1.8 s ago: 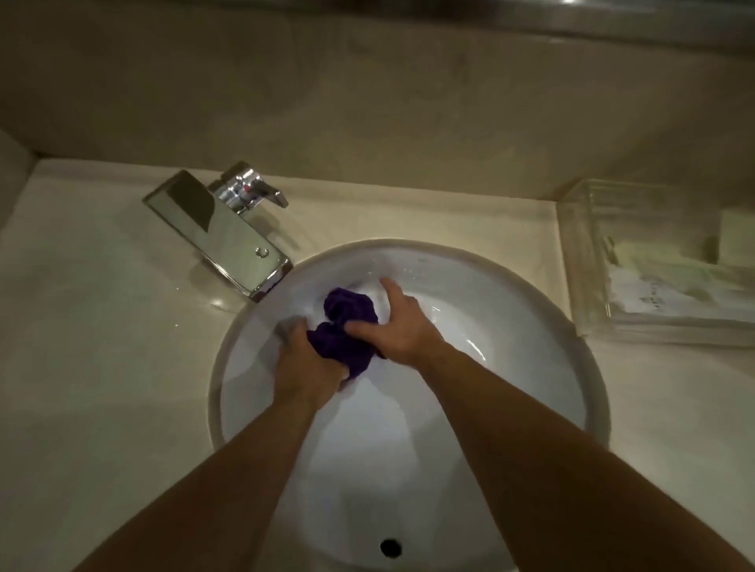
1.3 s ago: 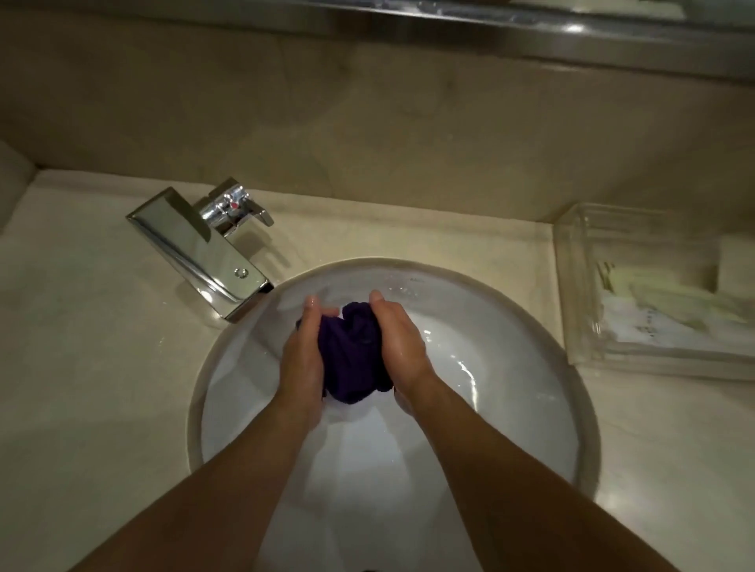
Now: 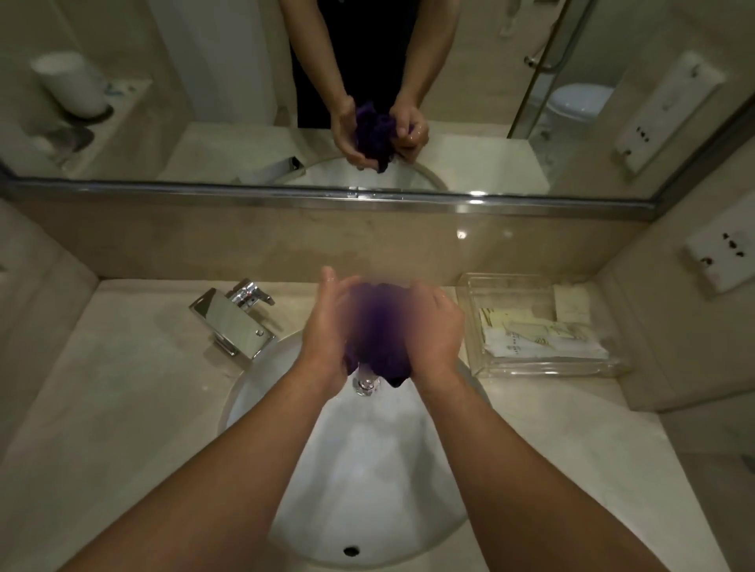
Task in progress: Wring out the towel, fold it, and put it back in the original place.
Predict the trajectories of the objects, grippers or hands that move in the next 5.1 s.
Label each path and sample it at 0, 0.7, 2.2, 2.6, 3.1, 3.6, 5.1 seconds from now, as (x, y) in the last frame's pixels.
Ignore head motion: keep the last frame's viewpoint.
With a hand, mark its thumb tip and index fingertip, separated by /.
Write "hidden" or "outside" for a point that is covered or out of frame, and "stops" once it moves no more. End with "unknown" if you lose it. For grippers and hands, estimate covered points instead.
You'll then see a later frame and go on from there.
purple towel: (377, 334) (413, 264) (390, 272) (392, 272) (391, 270) (379, 366) outside
left hand: (328, 266)/(366, 279) (394, 217)/(379, 209) (355, 207)/(408, 231) (374, 132)/(417, 223) (374, 231)/(376, 254) (355, 265)/(359, 287) outside
right hand: (414, 283)/(411, 311) (450, 173)/(396, 212) (427, 225)/(419, 217) (418, 184)/(388, 233) (414, 210)/(400, 263) (398, 256)/(395, 295) unknown

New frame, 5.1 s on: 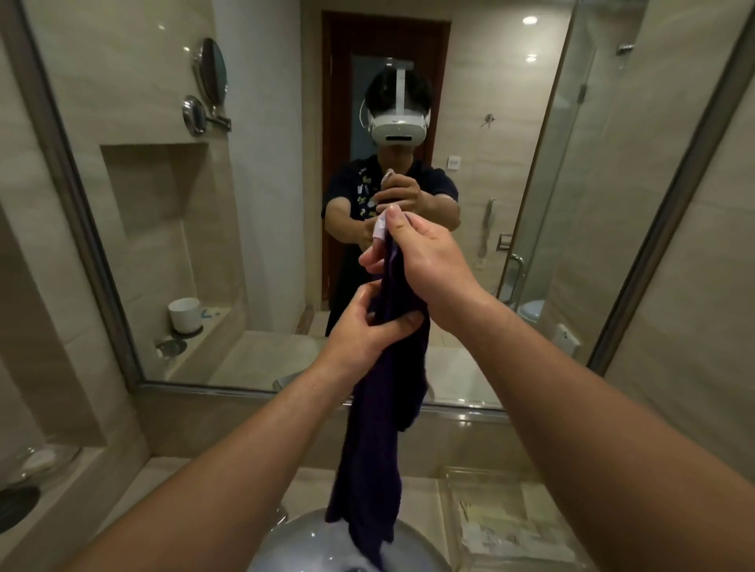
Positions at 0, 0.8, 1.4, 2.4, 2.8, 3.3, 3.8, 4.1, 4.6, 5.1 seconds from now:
purple towel: (383, 401) (358, 323) (367, 254) (403, 244) (403, 244) (330, 246) (358, 264) (367, 238) (389, 219) (400, 225)
left hand: (420, 316)/(401, 286) (360, 137)/(363, 152) (217, 182)/(219, 194) (388, 183)/(406, 99) (368, 137)/(361, 121) (355, 109)/(372, 56) (358, 107)/(374, 98) (420, 291)/(384, 225) (413, 276)/(398, 244) (433, 258)/(412, 194)
right hand: (390, 201)/(368, 230) (321, 390)/(340, 343) (357, 278)/(354, 248) (370, 143)/(348, 107) (386, 180)/(386, 173) (369, 145)/(361, 125) (348, 141)/(369, 121) (300, 73)/(357, 98) (405, 69)/(432, 90) (385, 42)/(418, 81)

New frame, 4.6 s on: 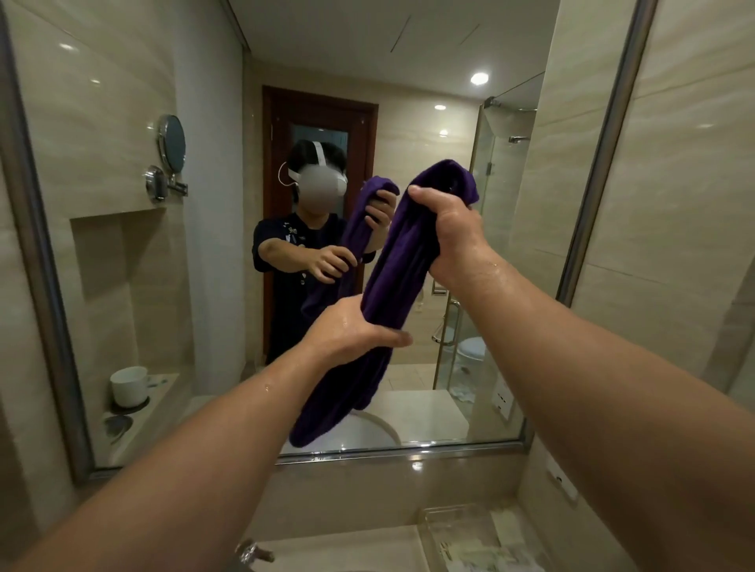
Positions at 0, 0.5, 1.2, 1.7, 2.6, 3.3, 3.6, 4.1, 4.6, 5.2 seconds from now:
purple towel: (389, 295) (397, 299) (371, 266) (372, 274) (387, 350) (369, 373) (381, 353) (375, 414) (364, 402) (345, 434)
left hand: (416, 339)/(394, 312) (432, 325)/(406, 275) (374, 217)/(401, 179) (377, 206)/(404, 169) (328, 325)/(375, 355) (365, 342)/(385, 352) (352, 323)/(359, 337) (367, 365)/(356, 382) (349, 374)/(348, 372) (331, 390)/(361, 423)
right hand: (401, 192)/(413, 200) (388, 175)/(397, 189) (413, 282)/(403, 288) (387, 272)/(328, 287) (405, 318)/(374, 310) (335, 350)/(334, 327) (377, 281)/(381, 320) (372, 376)/(367, 385) (373, 363)/(369, 377) (349, 389)/(352, 402)

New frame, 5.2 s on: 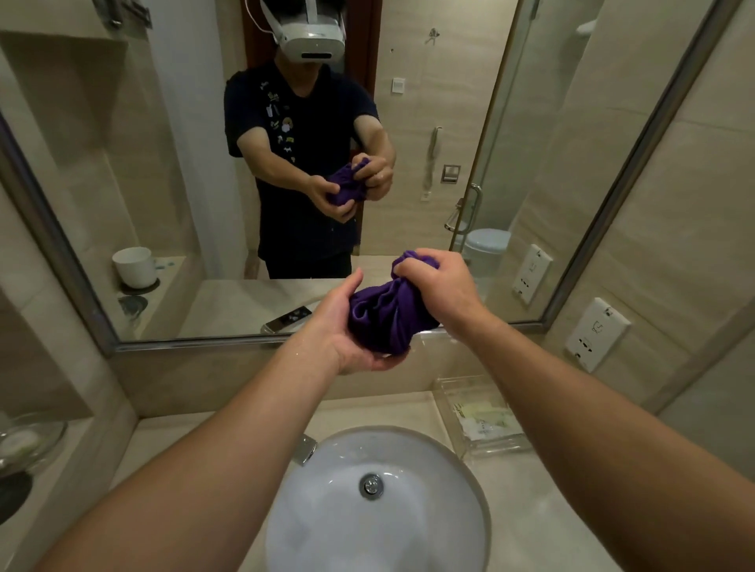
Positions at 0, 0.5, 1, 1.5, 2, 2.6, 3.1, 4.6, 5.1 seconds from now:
purple towel: (389, 314) (418, 329) (439, 348) (426, 336) (399, 371) (384, 436) (396, 417) (384, 425) (396, 411)
left hand: (371, 268)/(405, 303) (408, 284)/(403, 302) (441, 309)/(434, 319) (401, 331)/(421, 345) (373, 319)/(382, 340) (367, 378)/(371, 415) (381, 423)/(389, 425) (380, 386)/(374, 410) (385, 396)/(407, 422)
right hand: (395, 266)/(397, 281) (414, 286)/(399, 301) (429, 319)/(412, 336) (422, 296)/(413, 284) (406, 324)/(410, 345) (376, 404)/(372, 419) (395, 388)/(399, 365) (381, 394)/(379, 404) (400, 385)/(394, 370)

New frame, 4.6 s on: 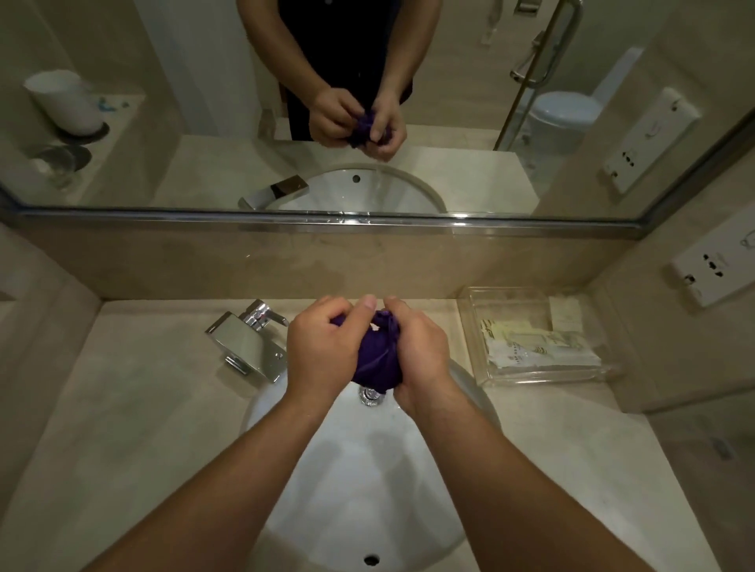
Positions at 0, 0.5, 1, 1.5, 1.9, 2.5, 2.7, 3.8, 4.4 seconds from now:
purple towel: (375, 353) (391, 342) (413, 349) (394, 375) (397, 398) (414, 398) (417, 408) (457, 299) hidden
left hand: (372, 298)/(361, 330) (377, 316)/(409, 352) (390, 276)/(383, 336) (429, 361)/(384, 374) (416, 362)/(378, 382) (430, 356)/(387, 383) (434, 365)/(390, 391) (449, 178)/(476, 176) unknown
right hand: (377, 307)/(372, 321) (401, 305)/(392, 281) (431, 297)/(414, 321) (383, 367)/(367, 362) (387, 360)/(386, 364) (430, 329)/(415, 371) (420, 342)/(418, 381) (493, 188)/(439, 265) unknown

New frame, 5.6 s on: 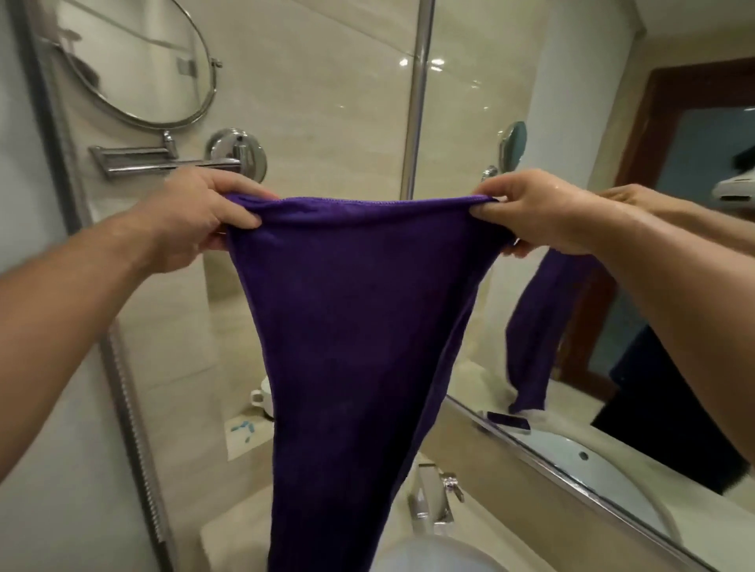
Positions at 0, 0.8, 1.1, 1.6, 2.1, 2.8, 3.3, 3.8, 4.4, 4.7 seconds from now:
purple towel: (354, 372) (327, 466) (304, 378) (295, 420) outside outside outside (297, 569) (296, 566) (296, 560)
left hand: (267, 227)/(286, 203) (184, 336)/(179, 328) (139, 206)/(129, 196) (154, 348)/(149, 358) outside outside (223, 568)/(227, 571) (225, 533)/(229, 538) (222, 536)/(223, 542) (229, 523)/(230, 525)
right hand: (475, 208)/(464, 219) (400, 293)/(397, 290) (374, 200)/(373, 193) (415, 327)/(415, 323) (461, 531)/(451, 532) (413, 503)/(399, 519) (373, 462)/(358, 476) (342, 455)/(329, 467) (338, 467)/(328, 476) (340, 466)/(328, 475)

